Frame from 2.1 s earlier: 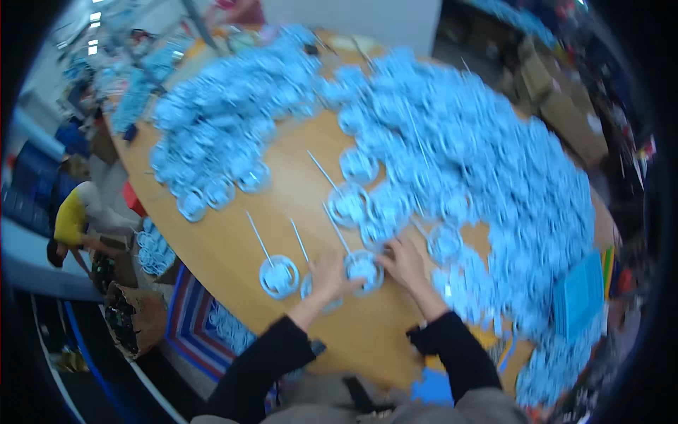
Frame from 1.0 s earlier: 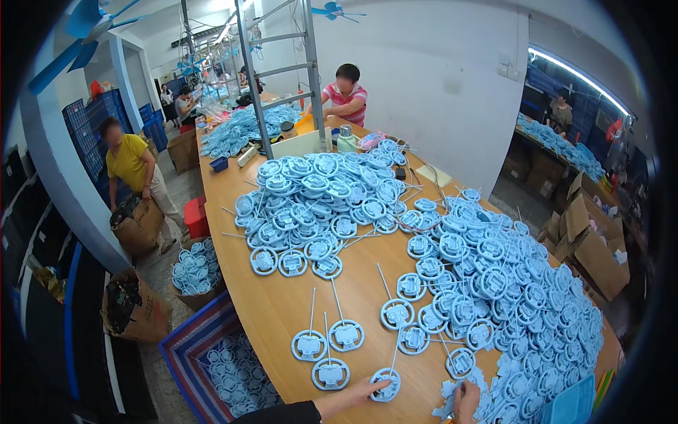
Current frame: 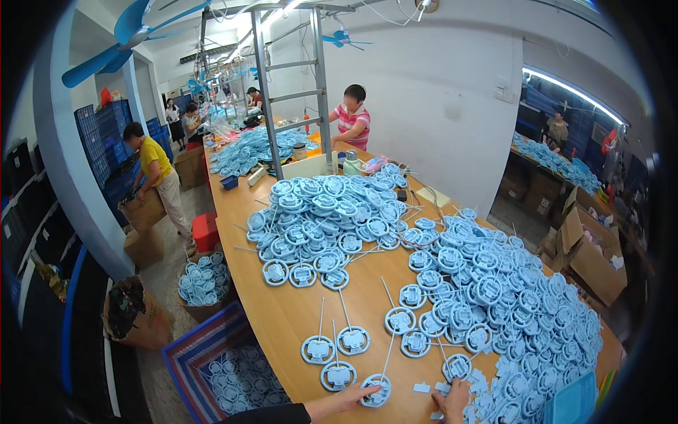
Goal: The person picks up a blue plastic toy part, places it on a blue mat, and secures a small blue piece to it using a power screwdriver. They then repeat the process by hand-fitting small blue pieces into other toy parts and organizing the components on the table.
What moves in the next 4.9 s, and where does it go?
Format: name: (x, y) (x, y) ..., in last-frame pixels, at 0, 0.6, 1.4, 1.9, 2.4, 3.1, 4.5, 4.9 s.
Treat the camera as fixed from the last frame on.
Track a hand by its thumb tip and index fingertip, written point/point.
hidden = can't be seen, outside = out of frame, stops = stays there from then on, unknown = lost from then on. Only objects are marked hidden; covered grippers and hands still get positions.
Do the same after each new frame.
blue toy steering wheel with rod: (374, 390) (394, 385) (405, 375) (400, 370) (392, 376) (365, 294) stops
blue toy steering wheel with rod: (400, 320) (400, 320) (400, 320) (400, 320) (400, 320) (408, 318) (398, 362) (397, 367)
small blue plastic cover: hidden (449, 385) (413, 383) (403, 374) hidden hidden hidden hidden
small blue plastic cover: hidden hidden hidden hidden hidden (423, 395) (400, 363) (396, 370)
left hand: (380, 387)/(384, 387) (390, 378)/(398, 380) (405, 379)/(409, 370) (398, 377)/(400, 361) (390, 380)/(390, 368) (413, 332)/(411, 311) (393, 368)/(392, 354) (394, 373)/(392, 359)
right hand: (441, 393)/(452, 384) (462, 382)/(459, 381) (417, 390)/(419, 388) (408, 385)/(406, 386) (402, 390)/(405, 387) (421, 397)/(429, 390) (407, 369)/(410, 370) (402, 373)/(404, 374)

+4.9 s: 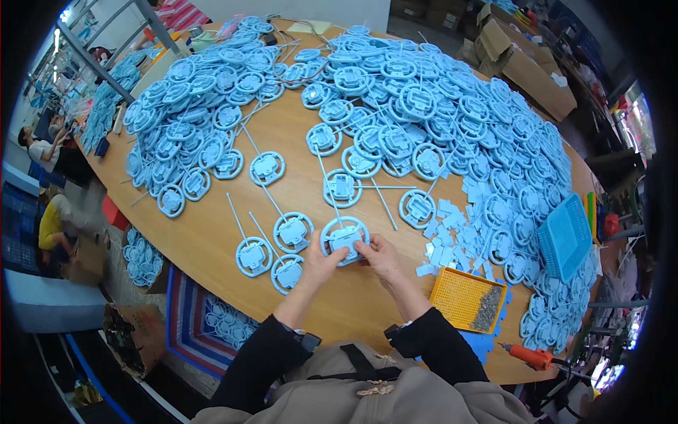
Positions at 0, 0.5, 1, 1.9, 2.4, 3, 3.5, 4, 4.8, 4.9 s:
blue toy steering wheel with rod: (344, 240) (274, 170) (283, 165) stops
blue toy steering wheel with rod: (342, 188) (342, 188) (344, 192) (358, 235) (369, 243) (364, 250) (267, 216) (287, 201) stops
blue toy steering wheel with rod: (416, 209) (416, 209) (416, 209) (416, 209) (416, 209) (416, 209) (416, 209) (416, 209) (391, 229) (389, 231)
left hand: (345, 247)/(333, 229) (276, 172)/(266, 162) (355, 202)/(346, 169) (357, 238)/(351, 228) (369, 253)/(355, 235) (368, 257)/(358, 240) (270, 218)/(261, 206) (397, 222)/(391, 204) (394, 242)/(383, 221) (389, 245)/(378, 224)
right hand: (355, 241)/(358, 239) (432, 252)/(439, 236) (431, 232)/(438, 218) (378, 239)/(375, 223) (387, 244)/(390, 227) (378, 248)/(382, 237) (444, 219)/(447, 204) (444, 220)/(448, 210) (409, 241)/(407, 241) (405, 243)/(402, 243)

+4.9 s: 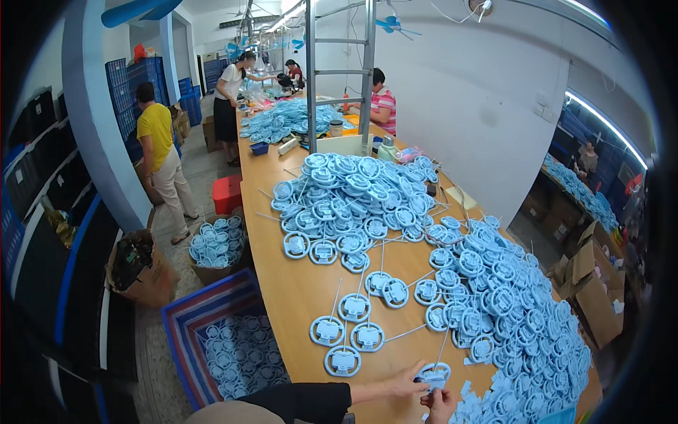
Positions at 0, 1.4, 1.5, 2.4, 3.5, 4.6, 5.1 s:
blue toy steering wheel with rod: (432, 376) (382, 284) stops
blue toy steering wheel with rod: hidden hidden hidden (418, 357) (402, 377) (423, 371) (421, 381)
left hand: (427, 385)/(430, 368) (380, 307)/(380, 289) (397, 312)/(402, 292) (449, 366)/(455, 345) (424, 364)/(430, 360) (420, 385)/(434, 355) (417, 396)/(430, 354)
right hand: (436, 390)/(434, 389) (440, 412)/(445, 407) (449, 409)/(459, 405) (469, 405)/(476, 399) (473, 404)/(473, 404) (429, 384)/(435, 381) (433, 388)/(438, 381)

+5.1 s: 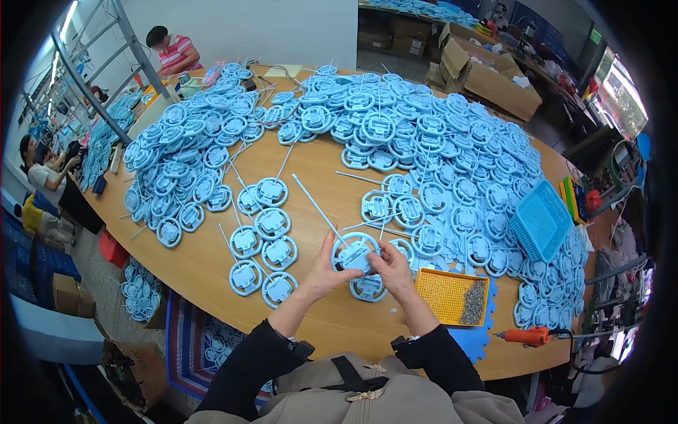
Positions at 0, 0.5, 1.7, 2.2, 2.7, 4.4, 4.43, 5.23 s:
blue toy steering wheel with rod: (355, 255) (336, 261) (268, 189) stops
blue toy steering wheel with rod: hidden hidden (375, 285) (370, 246) (360, 246) (301, 175) stops
blue toy steering wheel with rod: (400, 252) (400, 252) (400, 252) (400, 252) (400, 252) (280, 213) (277, 210) (354, 241)
small blue plastic cover: hidden hidden hidden (384, 252) (366, 252) hidden hidden hidden
left hand: (361, 273)/(338, 227) (339, 269)/(326, 237) (369, 285)/(375, 268) (369, 250)/(367, 235) (362, 259)/(355, 237) (266, 220)/(264, 216) (267, 218)/(264, 212) (357, 254)/(345, 236)
right hand: (369, 254)/(370, 243) (361, 268)/(369, 254) (432, 246)/(434, 237) (391, 252)/(391, 250) (377, 249)/(384, 243) (437, 256)/(442, 247) (437, 253)/(441, 244) (369, 245)/(373, 242)

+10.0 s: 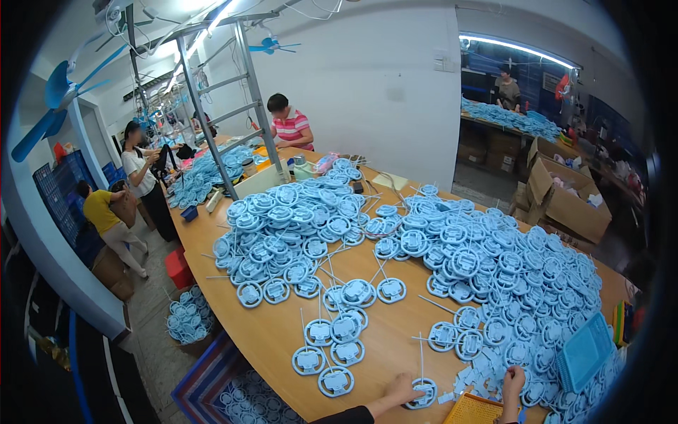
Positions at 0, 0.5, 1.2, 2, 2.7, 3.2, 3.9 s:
blue toy steering wheel with rod: (421, 392) (419, 356) (418, 350) (392, 342) (392, 300) stops
blue toy steering wheel with rod: (468, 344) (468, 344) (468, 344) (468, 344) (454, 351) (416, 381) (417, 375)
small blue plastic cover: (512, 372) (429, 357) (418, 354) hidden hidden hidden hidden
left hand: (422, 394)/(410, 381) (413, 358)/(408, 348) (415, 364)/(406, 347) (388, 348)/(385, 332) (439, 368)/(439, 360) (416, 376)/(416, 375) (414, 377)/(412, 365)
right hand: (508, 372)/(509, 371) (443, 359)/(442, 356) (420, 363)/(420, 362) (428, 375)/(440, 364) (443, 367)/(460, 345) (488, 379)/(496, 368) (500, 373)/(502, 368)

